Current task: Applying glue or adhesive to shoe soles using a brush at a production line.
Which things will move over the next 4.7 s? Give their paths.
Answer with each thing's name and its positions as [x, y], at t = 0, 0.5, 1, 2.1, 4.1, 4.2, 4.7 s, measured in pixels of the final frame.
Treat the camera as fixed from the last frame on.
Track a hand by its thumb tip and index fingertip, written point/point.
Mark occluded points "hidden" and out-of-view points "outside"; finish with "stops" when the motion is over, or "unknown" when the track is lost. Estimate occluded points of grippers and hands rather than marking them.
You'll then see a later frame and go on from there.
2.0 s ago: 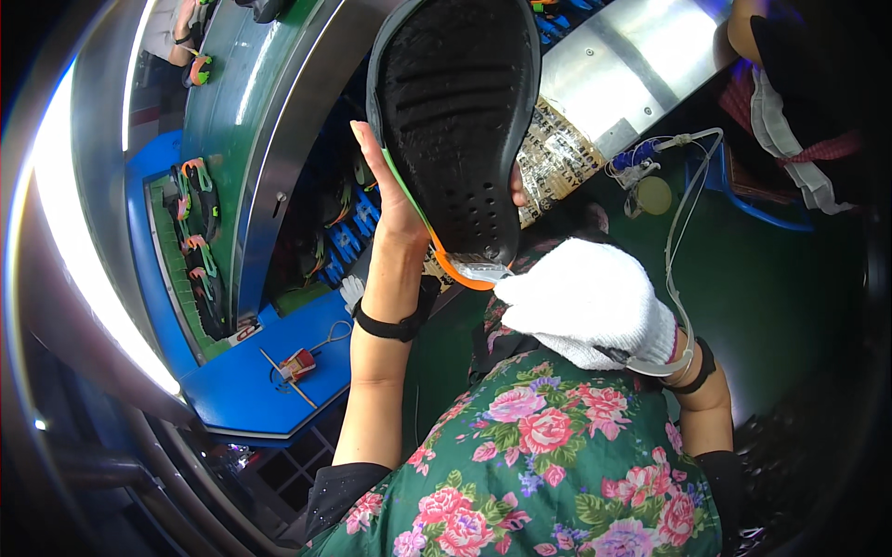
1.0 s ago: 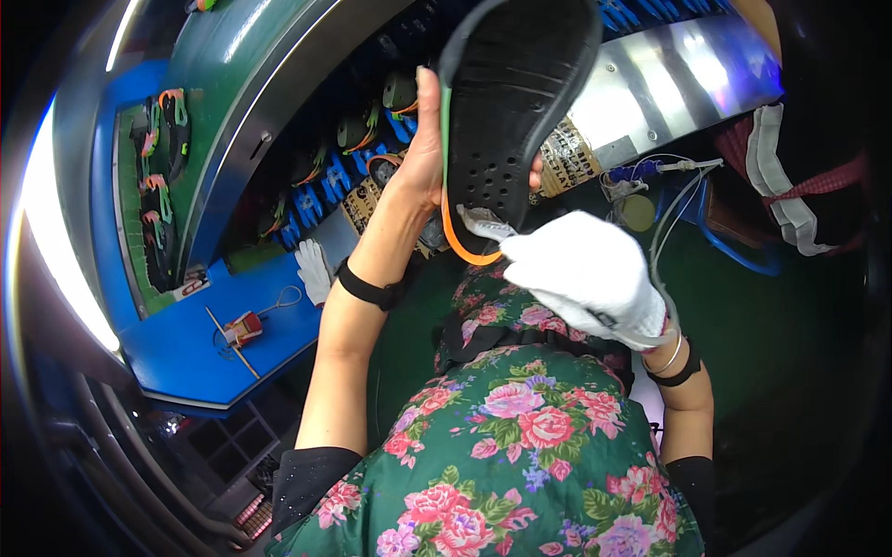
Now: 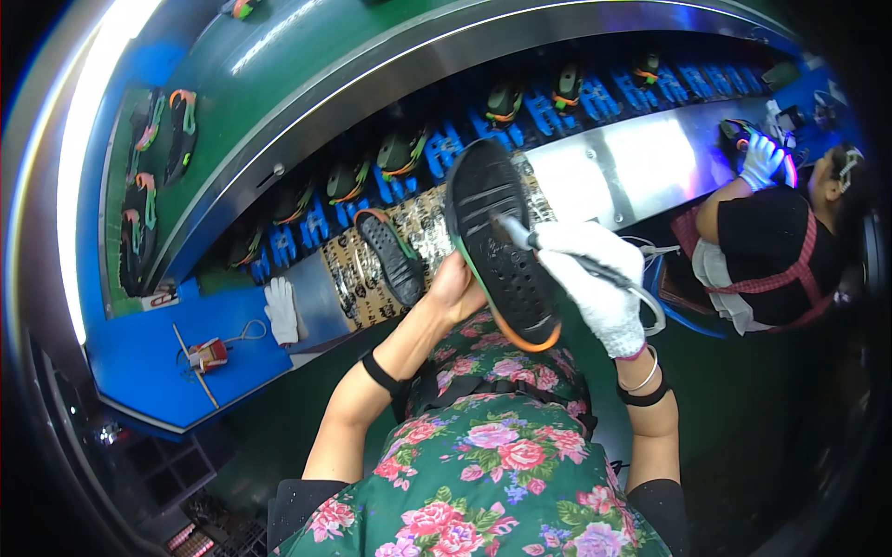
glue brush with feed tube: [544, 248] [546, 288] [558, 235] [514, 293] [516, 328] [510, 333] [553, 295]
black sole with orange-green trim: [502, 244] [495, 245] [515, 261] [496, 205] [554, 220] [553, 222] [520, 220]
left hand: [475, 227]/[514, 229] [435, 240]/[496, 233] [465, 257]/[534, 257] [437, 216]/[544, 210] [486, 202]/[541, 222] [490, 202]/[540, 224] [468, 200]/[530, 208]
right hand: [550, 263]/[549, 240] [547, 310]/[552, 297] [550, 310]/[548, 278] [523, 330]/[519, 317] [532, 366]/[517, 356] [527, 374]/[509, 363] [560, 313]/[565, 298]

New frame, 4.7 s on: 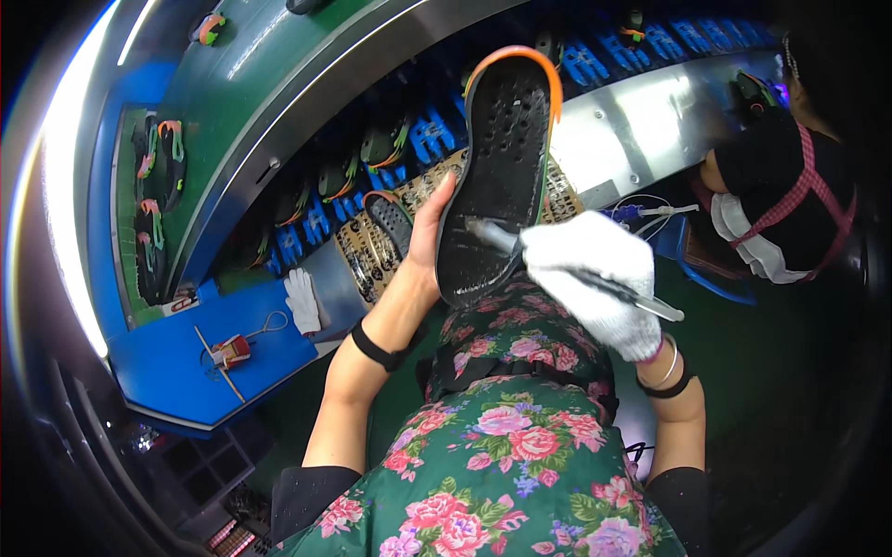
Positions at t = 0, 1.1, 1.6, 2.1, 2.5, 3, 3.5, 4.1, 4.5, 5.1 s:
glue brush with feed tube: [527, 251] [578, 250] [518, 241] [514, 230] [562, 232] [607, 212] [533, 238] [560, 228] [530, 202] [524, 191]
black sole with orange-green trim: [498, 178] [325, 196] [204, 105] stops
black sole with orange-green trim: outside outside outside outside outside [282, 138] [499, 274] [519, 244] [539, 227] [505, 217]
left hand: [440, 165]/[511, 165] [271, 249]/[350, 178] [190, 162]/[236, 110] [340, 4]/outside [351, 0]/outside [210, 192]/[200, 171] [445, 196]/[495, 205] [434, 215]/[537, 209] [460, 222]/[549, 202] [430, 223]/[489, 181]
right hand: [538, 271]/[538, 254] [593, 253]/[590, 238] [530, 240]/[518, 225] [526, 229]/[516, 216] [574, 230]/[568, 218] [624, 218]/[616, 199] [563, 239]/[546, 210] [569, 247]/[571, 227] [545, 275]/[531, 247] [539, 279]/[528, 242]

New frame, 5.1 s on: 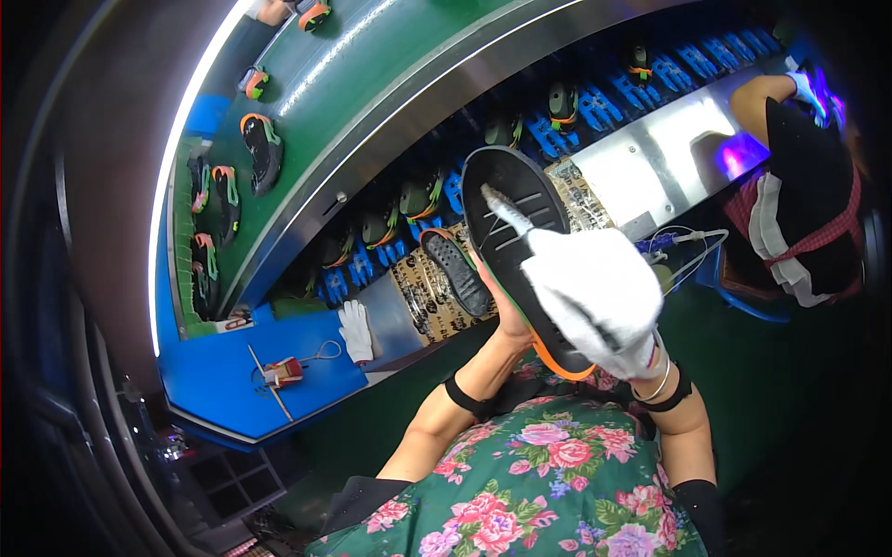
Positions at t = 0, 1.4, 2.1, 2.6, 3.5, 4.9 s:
glue brush with feed tube: [530, 234] [529, 303] [537, 312] [559, 304] [563, 314] [564, 317]
black sole with orange-green trim: [523, 258] [507, 233] [498, 221] [502, 214] [523, 207] [525, 194]
left hand: [462, 265]/[517, 227] [443, 246]/[550, 259] [410, 244]/[519, 206] [407, 237]/[524, 202] [430, 224]/[538, 230] [420, 205]/[538, 190]
right hand: [547, 311]/[533, 277] [544, 341]/[531, 334] [560, 341]/[556, 333] [572, 327]/[571, 314] [581, 332]/[579, 319] [577, 349]/[571, 331]

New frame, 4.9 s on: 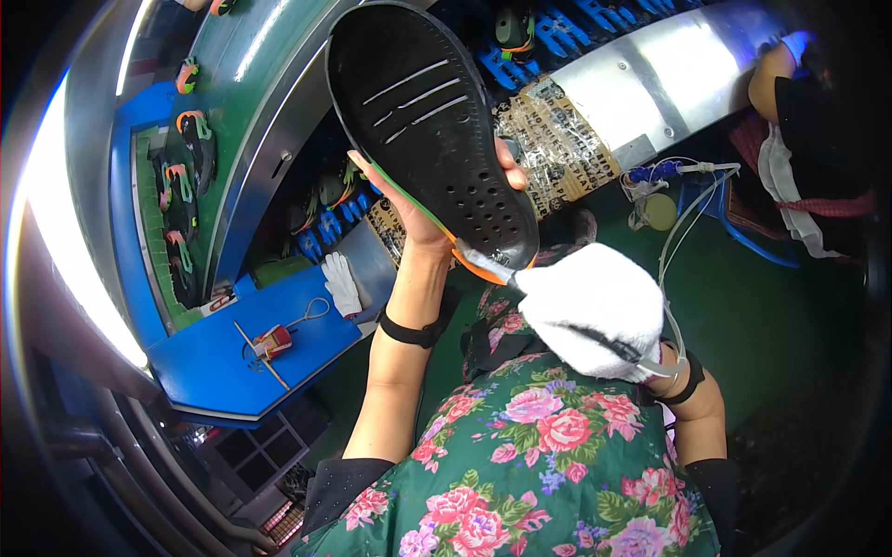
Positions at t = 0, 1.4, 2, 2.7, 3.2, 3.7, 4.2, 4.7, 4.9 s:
glue brush with feed tube: [519, 283] [520, 283] [519, 272] [535, 177] [536, 84] [520, 59] [493, 150] [495, 176] [493, 251]
black sole with orange-green trim: [432, 139] [522, 154] [540, 195] [518, 173] [513, 129] [522, 130] [483, 110] [425, 110] [423, 115]
left hand: [338, 164]/[479, 123] [418, 111]/[549, 136] [510, 139]/[551, 173] [490, 180]/[527, 171] [453, 133]/[534, 104] [475, 144]/[552, 119] [430, 137]/[517, 93] [388, 137]/[505, 76] [382, 142]/[507, 81]
right hand: [538, 319]/[523, 304] [548, 319]/[525, 306] [556, 308]/[516, 297] [560, 202]/[547, 184] [577, 146]/[561, 114] [569, 150]/[534, 94] [545, 199]/[526, 176] [539, 251]/[514, 222] [533, 277]/[519, 270]

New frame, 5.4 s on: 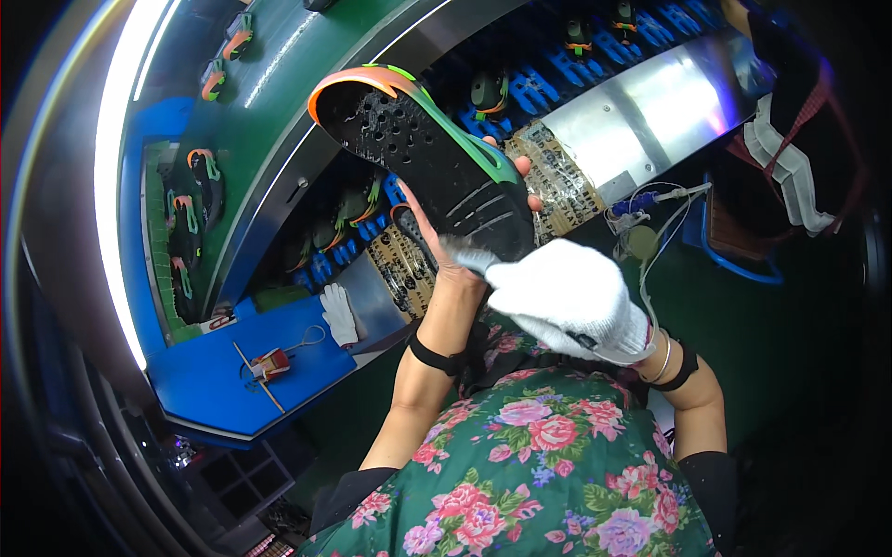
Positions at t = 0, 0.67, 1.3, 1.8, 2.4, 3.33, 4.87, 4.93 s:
glue brush with feed tube: [498, 272] [499, 245] [508, 268] [527, 277] [503, 315] [524, 224] [533, 228] [540, 228]
black sole with orange-green trim: [432, 164] [467, 130] [542, 146] [498, 150] [488, 181] [214, 154] stops
left hand: [393, 177]/[486, 134] [389, 140]/[499, 107] [456, 147]/[530, 154] [440, 152]/[519, 137] [439, 187]/[509, 171] [230, 194]/[254, 154] [462, 235]/[528, 232] [459, 244]/[548, 245]
right hand: [519, 306]/[495, 299] [529, 292]/[499, 273] [541, 306]/[517, 292] [544, 290]/[539, 270] [529, 334]/[513, 325] [539, 222]/[528, 207] [559, 230]/[540, 204] [566, 233]/[548, 205]

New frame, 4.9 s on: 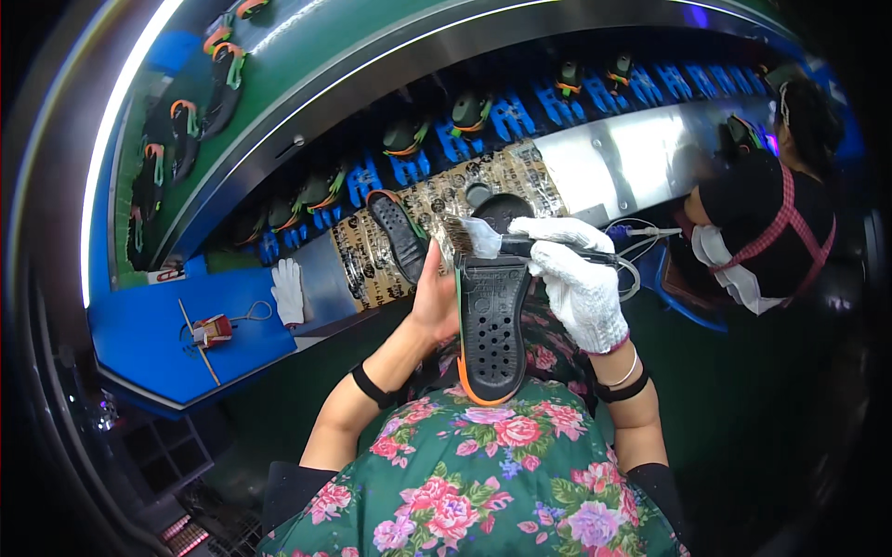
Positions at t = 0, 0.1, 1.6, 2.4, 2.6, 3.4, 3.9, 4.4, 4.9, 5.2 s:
glue brush with feed tube: [519, 246] [525, 247] [521, 188] [511, 209] [521, 216] [517, 266] [533, 276] [524, 287] [536, 280] [534, 279]
black sole with orange-green trim: [493, 299] [497, 301] [497, 231] [481, 220] [482, 217] [485, 193] [476, 190] [478, 179] [477, 165] [481, 159]
left hand: [440, 238]/[500, 249] [437, 246]/[517, 264] [440, 230]/[507, 207] [430, 229]/[505, 219] [417, 222]/[506, 207] [415, 193]/[525, 200] [405, 184]/[515, 194] [398, 174]/[515, 181] [391, 164]/[519, 169] [391, 154]/[522, 165]
right hand: [541, 253]/[530, 227] [547, 257]/[537, 230] [535, 265]/[523, 223] [528, 270]/[520, 240] [539, 269]/[534, 241] [528, 305]/[519, 287] [546, 304]/[548, 288] [544, 313]/[545, 297] stops

